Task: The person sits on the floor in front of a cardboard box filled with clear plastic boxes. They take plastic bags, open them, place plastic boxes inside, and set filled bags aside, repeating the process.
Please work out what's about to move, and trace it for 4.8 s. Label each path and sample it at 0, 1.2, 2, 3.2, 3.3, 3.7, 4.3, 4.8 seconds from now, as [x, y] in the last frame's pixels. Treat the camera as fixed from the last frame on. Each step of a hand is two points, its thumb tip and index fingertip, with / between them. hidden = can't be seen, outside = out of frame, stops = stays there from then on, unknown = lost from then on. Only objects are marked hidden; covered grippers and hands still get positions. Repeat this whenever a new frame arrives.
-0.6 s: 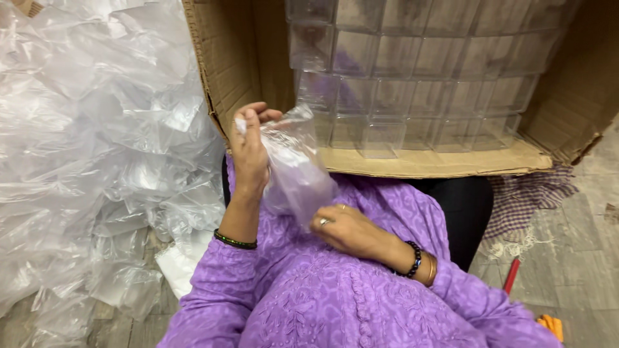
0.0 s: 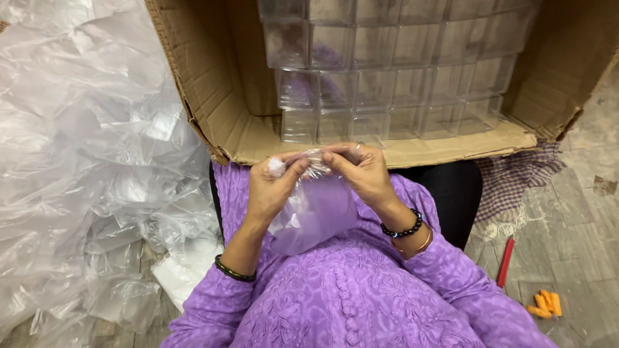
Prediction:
clear plastic bag: [314, 198] [320, 213] [324, 224] [326, 179] [326, 185] [56, 56] hidden hidden
crumpled clear plastic bag: hidden [265, 217] [270, 219] [302, 230] [300, 240] [146, 170] [214, 115] [262, 89]
row of clear plastic boxes: [397, 8] [397, 8] [397, 8] [397, 8] [397, 8] [397, 8] [397, 8] outside
left hand: [305, 164]/[303, 153] [326, 167]/[320, 177] [321, 166]/[329, 180] [315, 149]/[325, 151] [311, 162]/[326, 161] [57, 65]/[67, 79] [222, 36]/[194, 18] [277, 18]/[246, 23]
right hand: [329, 156]/[322, 152] [349, 170]/[346, 168] [358, 163]/[346, 168] [350, 129]/[341, 137] [333, 140]/[327, 150] [298, 161]/[304, 163] [427, 85]/[437, 84] [471, 1]/outside

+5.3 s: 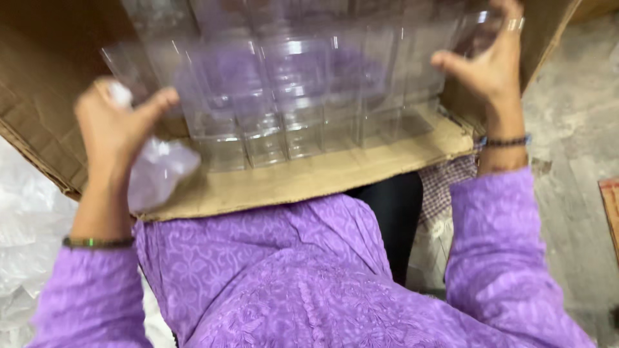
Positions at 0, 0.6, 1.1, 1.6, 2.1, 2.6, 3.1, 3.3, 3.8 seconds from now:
crumpled clear plastic bag: [157, 172] [158, 213] [139, 87] [160, 81] [142, 217] [182, 252] [189, 252] [188, 255] [183, 261]
row of clear plastic boxes: [305, 72] [318, 149] [315, 144] stops
row of clear plastic boxes: outside outside outside outside [310, 106] [329, 159] stops
left hand: [174, 101]/[138, 101] [227, 174]/[200, 165] outside outside [171, 143]/[141, 136] [221, 187]/[193, 176] [219, 179]/[197, 185] [217, 179]/[197, 182] [194, 178]/[183, 177]
right hand: [436, 61]/[484, 21] [403, 140]/[436, 98] outside outside [443, 96]/[504, 51] [421, 148]/[472, 105] [412, 146]/[466, 110] [395, 153]/[437, 113] [357, 167]/[366, 132]

